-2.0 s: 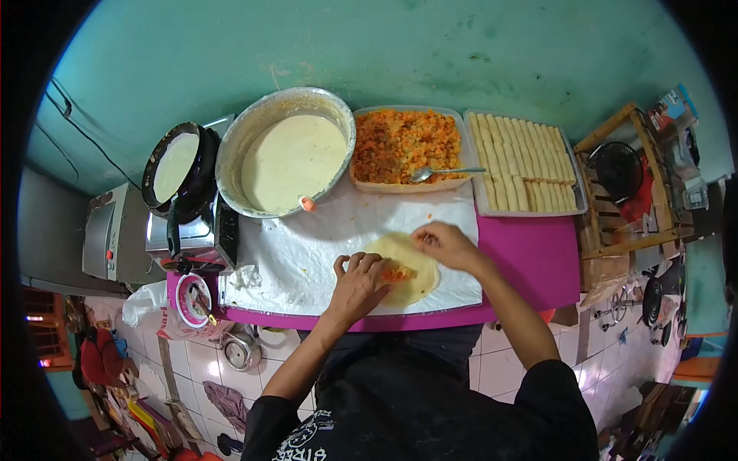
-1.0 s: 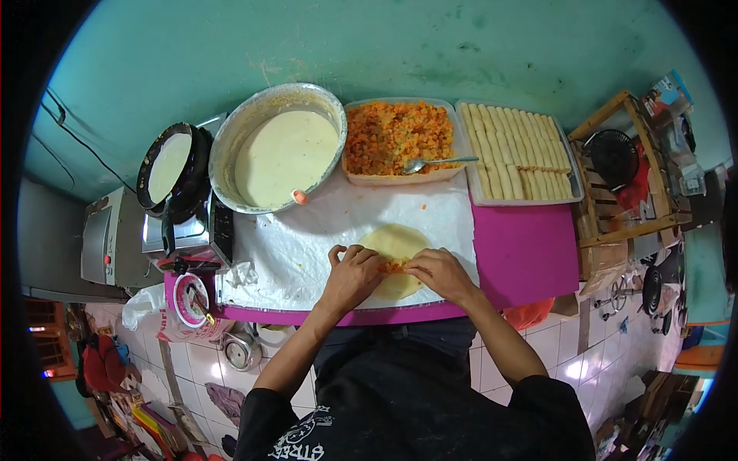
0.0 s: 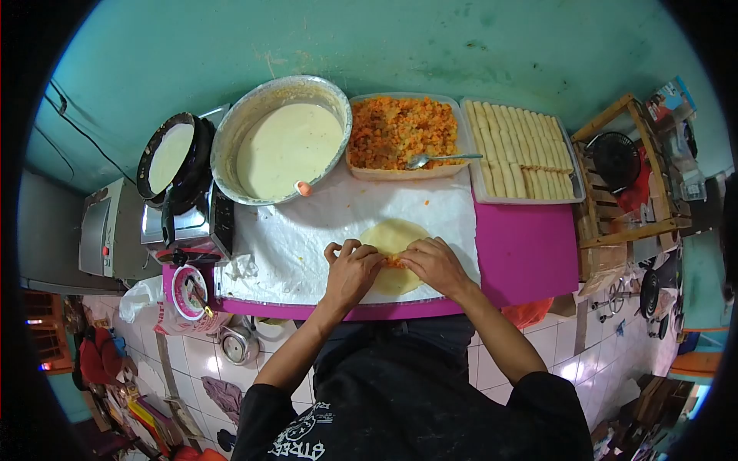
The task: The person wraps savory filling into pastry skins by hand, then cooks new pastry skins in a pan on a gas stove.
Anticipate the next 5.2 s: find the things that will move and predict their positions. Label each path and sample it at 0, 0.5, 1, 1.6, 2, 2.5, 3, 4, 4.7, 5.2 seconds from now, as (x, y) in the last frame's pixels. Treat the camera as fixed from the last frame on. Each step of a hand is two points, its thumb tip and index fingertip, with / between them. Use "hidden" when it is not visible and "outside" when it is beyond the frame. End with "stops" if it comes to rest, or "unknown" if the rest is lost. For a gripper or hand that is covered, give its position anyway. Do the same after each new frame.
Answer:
filled pastry skin roll: (394, 256) (395, 255) (397, 257) (396, 258) (396, 258) (396, 258) (394, 268) (397, 264) (404, 274) (401, 254)
left hand: (382, 266)/(381, 259) (388, 271)/(385, 255) (381, 277)/(381, 254) (376, 279)/(366, 241) (375, 274)/(364, 235) (378, 290)/(359, 254) (342, 281)/(332, 260) (380, 281)/(379, 257) (421, 257)/(426, 252) (396, 271)/(402, 259)
right hand: (405, 266)/(403, 257) (404, 274)/(402, 254) (419, 268)/(421, 240) (413, 194)/(417, 162) (402, 206)/(414, 173) (421, 174)/(436, 181) (363, 256)/(365, 257) (376, 221)/(381, 203) (425, 277)/(442, 254) (416, 278)/(416, 269)

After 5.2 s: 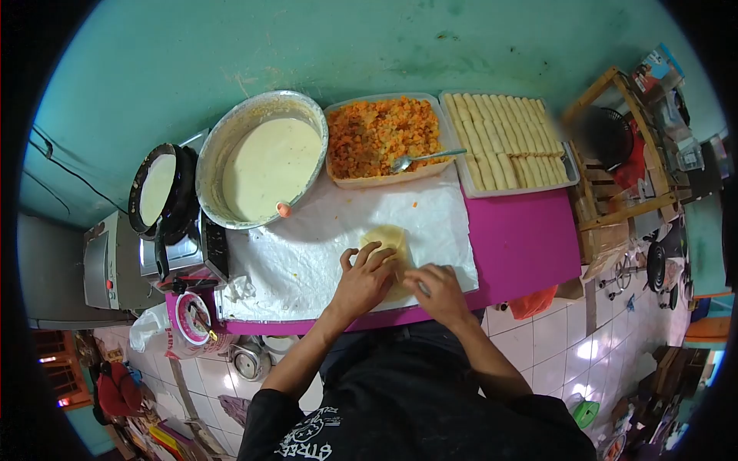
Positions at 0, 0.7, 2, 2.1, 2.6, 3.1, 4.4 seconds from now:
filled pastry skin roll: (394, 259) (387, 263) (385, 251) (385, 250) (383, 249) (382, 246) (392, 237)
left hand: (390, 278)/(394, 265) (370, 282)/(370, 263) (372, 271)/(369, 264) (370, 261)/(365, 254) (367, 264)/(359, 252) (377, 276)/(378, 260) (370, 260)/(366, 258)
right hand: (410, 284)/(409, 274) (402, 260)/(397, 246) (404, 258)/(406, 252) (402, 250)/(404, 245) (394, 273)/(390, 257) (392, 273)/(386, 258) (405, 264)/(398, 248)

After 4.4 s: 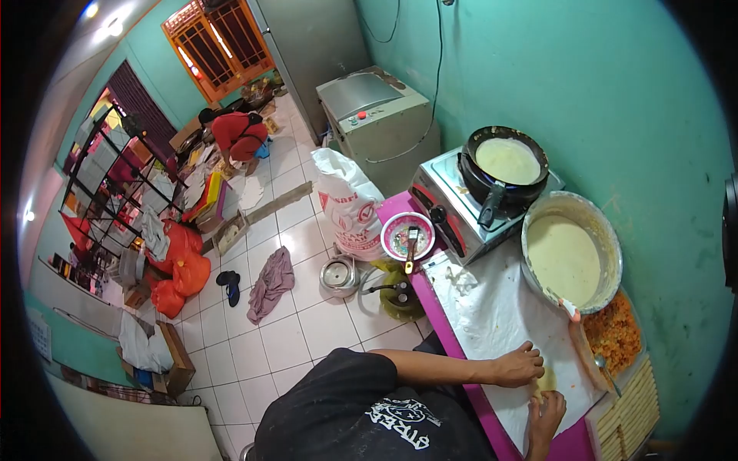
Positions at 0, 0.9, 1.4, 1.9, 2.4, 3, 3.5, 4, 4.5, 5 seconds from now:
filled pastry skin roll: (544, 383) (542, 384) (544, 383) (544, 381) (548, 383) (559, 367) (548, 372) (538, 380) (538, 384) (520, 366)
left hand: (531, 379)/(531, 376) (529, 383)/(535, 377) (526, 383)/(539, 372) (525, 383)/(542, 369) (525, 383)/(541, 365) (543, 375)/(566, 355) (520, 373)/(534, 353) (504, 363)/(511, 349) (519, 374)/(524, 361) (523, 365)/(524, 355)
right hand: (533, 404)/(545, 393) (532, 398)/(549, 384) (531, 392)/(553, 382) (535, 394)/(554, 385) (536, 403)/(559, 394) (546, 380)/(565, 372) (538, 384)/(553, 369) (532, 389)/(546, 374) (533, 391)/(537, 382) (516, 375)/(517, 369)

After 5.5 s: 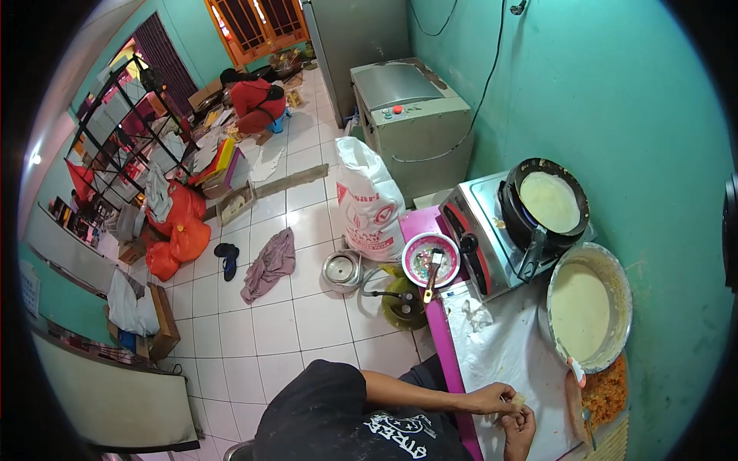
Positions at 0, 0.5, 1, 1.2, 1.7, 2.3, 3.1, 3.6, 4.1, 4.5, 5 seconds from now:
filled pastry skin roll: (515, 403) (520, 404) (522, 412) (523, 413) (524, 419) (525, 425) outside outside outside stops
left hand: (516, 411)/(515, 404) (521, 413)/(517, 400) (525, 419)/(520, 407) (526, 421)/(520, 409) (525, 426)/(525, 413) (526, 432)/(529, 419) (502, 445)/(521, 433) (490, 421)/(503, 416) (491, 422)/(502, 417) (491, 423)/(503, 417) (507, 413)/(522, 406)
right hand: (507, 414)/(515, 403) (508, 416)/(512, 407) (512, 423)/(516, 414) (514, 425)/(518, 416) (512, 428)/(518, 422) (514, 431)/(523, 421) outside outside outside outside outside

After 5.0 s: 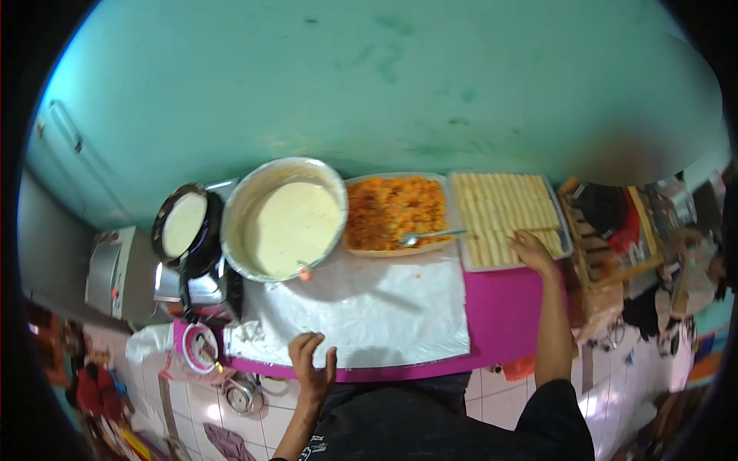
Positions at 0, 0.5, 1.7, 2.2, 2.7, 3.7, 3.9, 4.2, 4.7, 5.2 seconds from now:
black frying pan: (181, 224) (182, 225) (261, 259) (199, 274) (197, 287) (178, 223) (212, 220) (276, 225) (253, 221) (258, 237)
plain round pastry skin: (183, 224) (183, 224) (251, 275) (390, 329) stops
ladle with white and orange handle: (303, 271) (303, 271) (303, 271) (303, 271) (294, 266) (313, 245) (293, 221) (273, 221) (260, 230) (289, 233)
left hand: (332, 349)/(321, 338) (169, 272)/(194, 266) (304, 357)/(305, 360) (285, 358)/(287, 360) (273, 357)/(275, 360) (230, 316)/(234, 322) (234, 317)/(240, 326) (280, 335)/(291, 342) (233, 308)/(246, 313) (229, 296)/(231, 305)
right hand: (508, 239)/(519, 233) (485, 220)/(495, 202) (233, 319)/(243, 303) (443, 330)/(450, 321) (284, 275)/(290, 257) (336, 240)/(336, 232) (317, 219)/(319, 209) (294, 241)/(292, 222) (302, 249)/(300, 232) (343, 255)/(342, 236)

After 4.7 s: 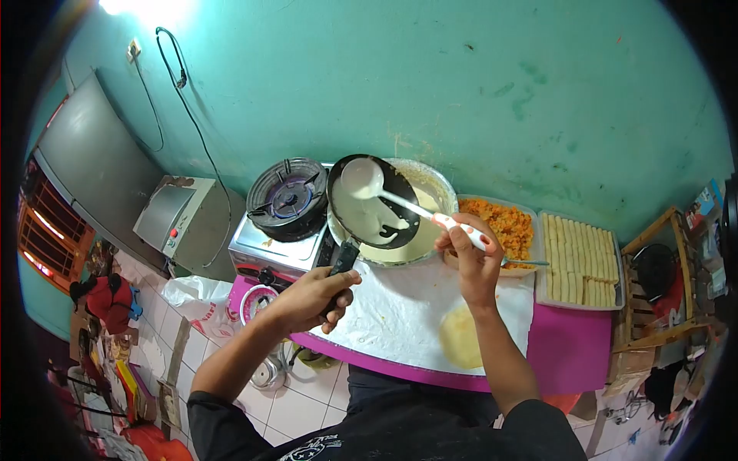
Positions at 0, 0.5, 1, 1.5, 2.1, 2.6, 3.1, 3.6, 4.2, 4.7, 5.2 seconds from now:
black frying pan: (374, 204) (382, 220) (379, 214) (353, 228) (317, 233) (366, 246) (410, 254) (430, 258) (432, 262) (431, 262) (382, 224)
ladle with white and orange handle: (413, 207) (444, 216) (420, 188) (419, 179) (424, 234) (439, 208) (449, 238) (469, 237) (471, 237) (464, 228) (483, 159)
left hand: (355, 272)/(359, 282) (368, 256)/(373, 264) (381, 257)/(376, 273) (334, 343)/(345, 336) (324, 350)/(330, 340) (355, 353)/(365, 348) (382, 361)/(393, 358) (386, 369)/(396, 366) (383, 372)/(395, 367) (378, 371)/(390, 367) (342, 306)/(364, 304)
right hand: (449, 233)/(448, 219) (489, 245)/(487, 231) (453, 199)/(452, 187) (480, 183)/(471, 173) (444, 256)/(445, 241) (471, 252)/(478, 235) (475, 281)/(476, 263) (496, 277)/(499, 257) (495, 281)/(499, 262) (491, 275)/(490, 257) (511, 194)/(515, 178)

